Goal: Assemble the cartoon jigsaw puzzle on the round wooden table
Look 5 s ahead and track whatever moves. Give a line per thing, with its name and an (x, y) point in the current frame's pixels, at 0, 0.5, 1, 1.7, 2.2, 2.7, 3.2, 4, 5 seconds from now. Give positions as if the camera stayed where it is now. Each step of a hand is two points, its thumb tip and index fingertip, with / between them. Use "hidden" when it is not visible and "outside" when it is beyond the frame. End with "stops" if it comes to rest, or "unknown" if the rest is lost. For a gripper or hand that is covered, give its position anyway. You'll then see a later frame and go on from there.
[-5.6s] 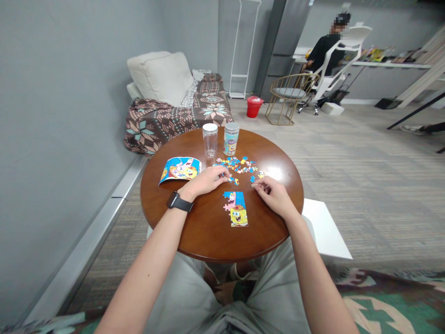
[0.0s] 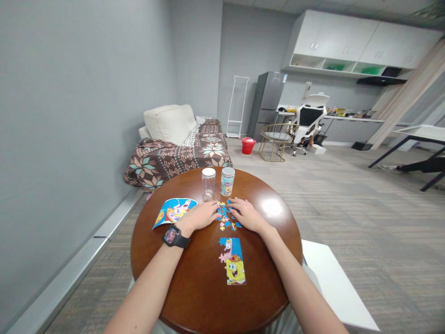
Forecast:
red-brown puzzle piece: hidden hidden hidden hidden hidden hidden hidden (255, 226) (253, 235)
left hand: (221, 215)/(222, 210) (221, 215)/(223, 210) (222, 214)/(222, 211) (221, 213)/(222, 210) (219, 213)/(219, 213) (222, 220)/(222, 213) (224, 224)/(224, 215) (226, 220)/(225, 214) (226, 218)/(225, 214)
right hand: (231, 210)/(225, 207) (231, 211)/(225, 207) (231, 211)/(225, 207) (232, 209)/(227, 207) (262, 203)/(252, 200) (262, 208)/(255, 206) (257, 211)/(251, 211) (257, 207)/(249, 208) (255, 237)/(255, 237)

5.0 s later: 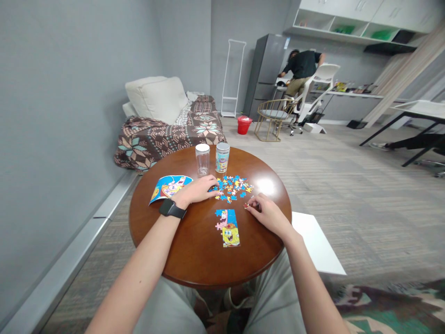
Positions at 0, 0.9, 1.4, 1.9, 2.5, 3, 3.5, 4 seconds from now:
red-brown puzzle piece: (247, 206) (249, 216) stops
left hand: (220, 192)/(219, 189) (222, 193)/(221, 190) (209, 187)/(211, 189) (214, 192)/(213, 193) (212, 190)/(211, 193) (208, 188)/(207, 191) (210, 193)/(207, 195) (210, 195)/(207, 194)

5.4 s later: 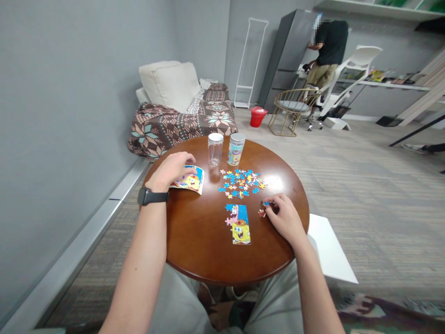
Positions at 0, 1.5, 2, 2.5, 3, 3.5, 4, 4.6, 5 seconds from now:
cartoon reference picture sheet: (185, 179) (191, 188) stops
left hand: (195, 171)/(195, 165) (197, 185)/(193, 178) (196, 185)/(194, 178) (197, 184)/(194, 177) (198, 184)/(194, 177) (197, 186)/(194, 177) (197, 186)/(194, 178) (197, 186)/(194, 178) (196, 181)/(194, 178)

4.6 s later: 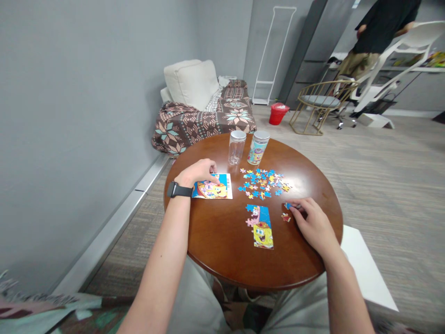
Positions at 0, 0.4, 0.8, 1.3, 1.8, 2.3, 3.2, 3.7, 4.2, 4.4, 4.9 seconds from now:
left hand: (217, 184)/(214, 175) (216, 179)/(214, 175) (209, 175)/(214, 174) (214, 175)/(214, 173) (219, 164)/(218, 164) (219, 163)/(219, 164) (218, 164)/(218, 166) (220, 165)/(219, 166) (233, 170)/(230, 172) (243, 182)/(237, 179) (244, 187)/(238, 182)
right hand: (291, 206)/(286, 203) (292, 207)/(286, 203) (292, 207)/(286, 203) (293, 204)/(290, 201) (293, 204)/(289, 200) (293, 204)/(288, 201) (266, 175)/(259, 174) (275, 173)/(268, 170) (279, 177)/(268, 178) (283, 176)/(271, 176) (295, 179)/(286, 174)

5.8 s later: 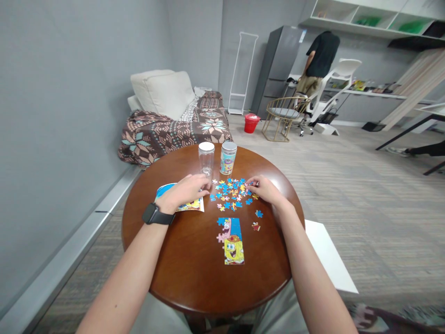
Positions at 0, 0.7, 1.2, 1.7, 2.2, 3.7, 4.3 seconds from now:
pink puzzle piece: (247, 186) (248, 185) (230, 183) (228, 185) (225, 190) (217, 237) (215, 238)
left hand: (208, 191)/(207, 192) (209, 191)/(208, 191) (220, 188)/(218, 190) (229, 191)/(230, 191) (221, 194)/(222, 195) (215, 235)/(219, 241) (214, 235)/(216, 241)
right hand: (247, 187)/(246, 186) (249, 188)/(247, 185) (231, 189)/(230, 185) (229, 191)/(229, 187) (231, 188)/(231, 187) (230, 208)/(228, 204) (226, 233)/(221, 230)

